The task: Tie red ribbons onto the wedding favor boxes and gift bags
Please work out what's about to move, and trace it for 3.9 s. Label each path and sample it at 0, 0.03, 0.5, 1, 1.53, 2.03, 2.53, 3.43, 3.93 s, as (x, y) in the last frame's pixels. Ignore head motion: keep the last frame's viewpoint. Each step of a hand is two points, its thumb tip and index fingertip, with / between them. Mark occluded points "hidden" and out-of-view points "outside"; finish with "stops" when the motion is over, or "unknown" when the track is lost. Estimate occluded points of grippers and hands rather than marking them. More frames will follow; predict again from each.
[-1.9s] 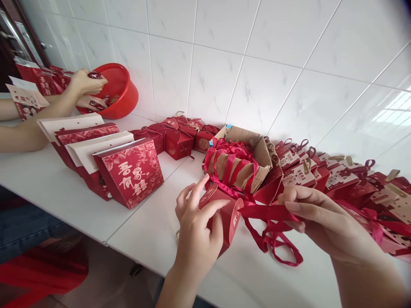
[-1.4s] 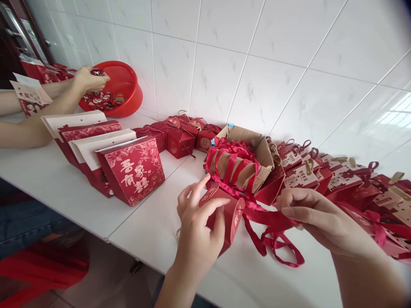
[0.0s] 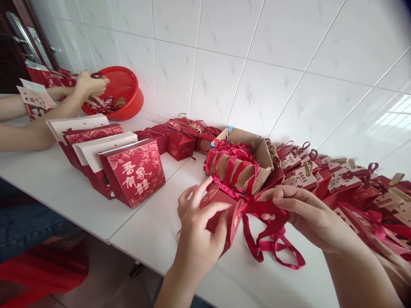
red favor box with gold rope handle: (224, 218) (224, 218) (223, 215) (222, 215) (217, 218) (212, 225) (214, 228) (216, 238) (219, 239)
long red satin ribbon: (271, 229) (271, 229) (272, 229) (271, 229) (270, 232) (248, 235) (248, 238) (249, 243) (252, 244)
left hand: (220, 209)/(231, 209) (220, 210)/(231, 209) (221, 216)/(236, 214) (224, 214)/(234, 218) (217, 209)/(225, 210) (201, 201)/(204, 199) (195, 193)/(193, 197) (196, 201)/(194, 202) (206, 200)/(207, 202)
right hand: (273, 199)/(277, 207) (273, 199)/(277, 207) (274, 202)/(285, 210) (273, 203)/(283, 213) (266, 210)/(262, 211) (217, 205)/(216, 212) unknown

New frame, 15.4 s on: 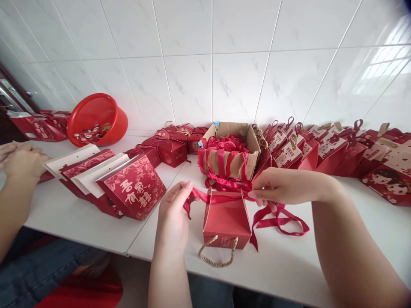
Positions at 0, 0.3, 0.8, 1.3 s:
left hand: (192, 183)/(192, 195) (197, 196)/(188, 209) (205, 196)/(196, 209) (198, 193)/(192, 208)
right hand: (252, 198)/(268, 207) (262, 211)/(272, 208) (253, 202)/(252, 200) (248, 191)/(262, 192)

